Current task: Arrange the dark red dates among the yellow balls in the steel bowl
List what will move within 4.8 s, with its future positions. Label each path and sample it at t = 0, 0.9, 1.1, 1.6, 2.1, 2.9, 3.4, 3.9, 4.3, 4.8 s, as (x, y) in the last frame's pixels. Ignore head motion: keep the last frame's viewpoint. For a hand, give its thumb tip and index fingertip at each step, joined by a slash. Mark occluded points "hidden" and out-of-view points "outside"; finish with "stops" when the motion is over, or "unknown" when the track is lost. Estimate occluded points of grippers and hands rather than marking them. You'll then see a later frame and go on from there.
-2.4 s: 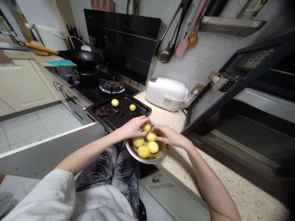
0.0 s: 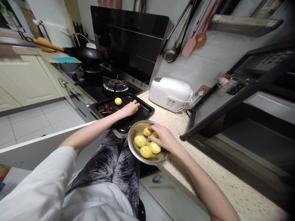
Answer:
small yellow ball: (136, 109) (141, 129) (141, 130) (141, 131) (141, 132) (140, 132) (140, 133) (140, 133) (138, 136) (139, 136)
left hand: (134, 112)/(138, 108) (143, 135)/(145, 127) (143, 136)/(143, 127) (144, 143)/(144, 130) (143, 136)/(147, 132) (145, 135)/(143, 129) (143, 136)/(142, 132) (144, 138)/(142, 133) (135, 142)/(143, 140) (138, 140)/(145, 137)

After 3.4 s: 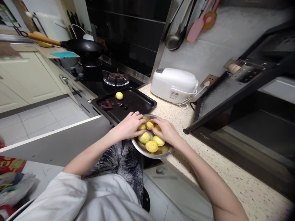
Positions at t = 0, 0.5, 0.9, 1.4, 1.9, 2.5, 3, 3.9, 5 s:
yellow ball: (119, 96) (119, 96) (119, 96) (119, 96) (119, 96) (122, 98) (142, 131) (140, 134) (141, 134)
golden yellow ball: (152, 146) (152, 146) (152, 146) (152, 146) (152, 146) (152, 146) (152, 146) (155, 147) (158, 147)
left hand: (146, 130)/(144, 126) (147, 132)/(145, 127) (137, 136)/(146, 134) (140, 134)/(148, 131) (135, 112)/(141, 106) (122, 101)/(126, 97) (144, 137)/(152, 130) (137, 140)/(149, 129) (143, 140)/(150, 130)
right hand: (152, 127)/(149, 123) (151, 128)/(148, 124) (150, 129)/(148, 125) (150, 129)/(149, 125) (150, 129)/(146, 124) (150, 129)/(147, 124) (146, 137)/(148, 134) (150, 142)/(145, 133) (148, 145)/(146, 134)

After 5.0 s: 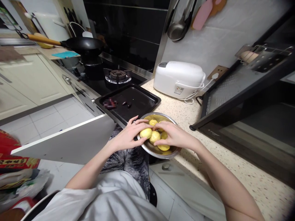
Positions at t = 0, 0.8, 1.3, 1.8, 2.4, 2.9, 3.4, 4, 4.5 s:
yellow ball: (146, 133) (146, 133) (147, 133) (147, 133) (148, 137) (149, 137) stops
yellow ball: (155, 137) (157, 141) (155, 143) (156, 143) (160, 134) (160, 133) stops
left hand: (148, 139)/(156, 128) (149, 140)/(158, 126) (147, 138)/(153, 129) (147, 139)/(153, 131) (149, 142)/(156, 134) (150, 142)/(152, 135) (154, 142)/(157, 136) (155, 141)/(160, 133) (124, 108)/(122, 97)
right hand: (154, 143)/(151, 132) (161, 149)/(154, 136) (162, 142)/(156, 136) (157, 149)/(155, 137) (164, 137)/(159, 128) (158, 135)/(156, 130) (159, 132)/(156, 129) stops

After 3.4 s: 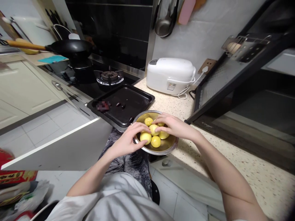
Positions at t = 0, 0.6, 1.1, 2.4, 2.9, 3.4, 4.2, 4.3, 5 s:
left hand: (149, 140)/(152, 134) (150, 139)/(155, 131) (118, 109)/(115, 99) (117, 112)/(114, 110) (123, 101)/(119, 101) (145, 100)/(141, 106) (151, 114)/(148, 118) (152, 116)/(149, 119) (151, 116)/(149, 121)
right hand: (154, 130)/(152, 127) (155, 128)/(153, 127) (156, 128)/(153, 127) (159, 129)/(150, 126) (157, 122)/(151, 122) (155, 120)/(148, 116) (158, 120)/(155, 119) (158, 120)/(156, 121) (158, 120)/(154, 121)

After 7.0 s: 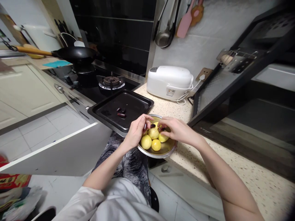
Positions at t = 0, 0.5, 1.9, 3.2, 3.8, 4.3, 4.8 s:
dark red date: hidden hidden hidden (156, 131) (154, 138) stops
dark red date: hidden hidden hidden (143, 125) (149, 124) (150, 126) (147, 131)
left hand: (145, 116)/(153, 121) (146, 117)/(154, 121) (148, 118)/(155, 122) (145, 132)/(150, 118) (154, 126)/(149, 116) (151, 128)/(151, 121) (147, 133)/(149, 131)
right hand: (162, 132)/(158, 129) (150, 131)/(144, 129) (161, 140)/(160, 137) (158, 134)/(158, 132) (155, 128)/(154, 125) (154, 126)/(151, 123) (156, 123)/(154, 121)

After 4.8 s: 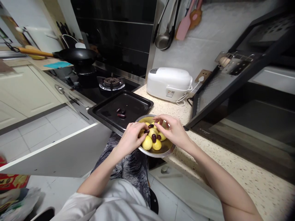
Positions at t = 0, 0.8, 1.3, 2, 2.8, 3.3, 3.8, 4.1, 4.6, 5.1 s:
dark red date: hidden hidden hidden (138, 117) (146, 120) (140, 117) (141, 117) (145, 121) (145, 121) (147, 125)
left hand: (146, 134)/(149, 132) (128, 119)/(131, 112) (126, 116)/(127, 113) (140, 120)/(141, 115) (147, 120)/(144, 118) (141, 117)/(137, 116) (142, 118)/(137, 117) (146, 121)/(142, 120) (148, 124)/(142, 120) (150, 129)/(149, 122)
right hand: (156, 124)/(153, 122) (156, 123)/(153, 123) (156, 124)/(153, 123) (153, 125)/(149, 121) (151, 128)/(152, 122) (150, 129)/(150, 127) (151, 126)/(151, 125) (151, 127)/(147, 122) (156, 122)/(152, 122) (157, 126)/(154, 128)

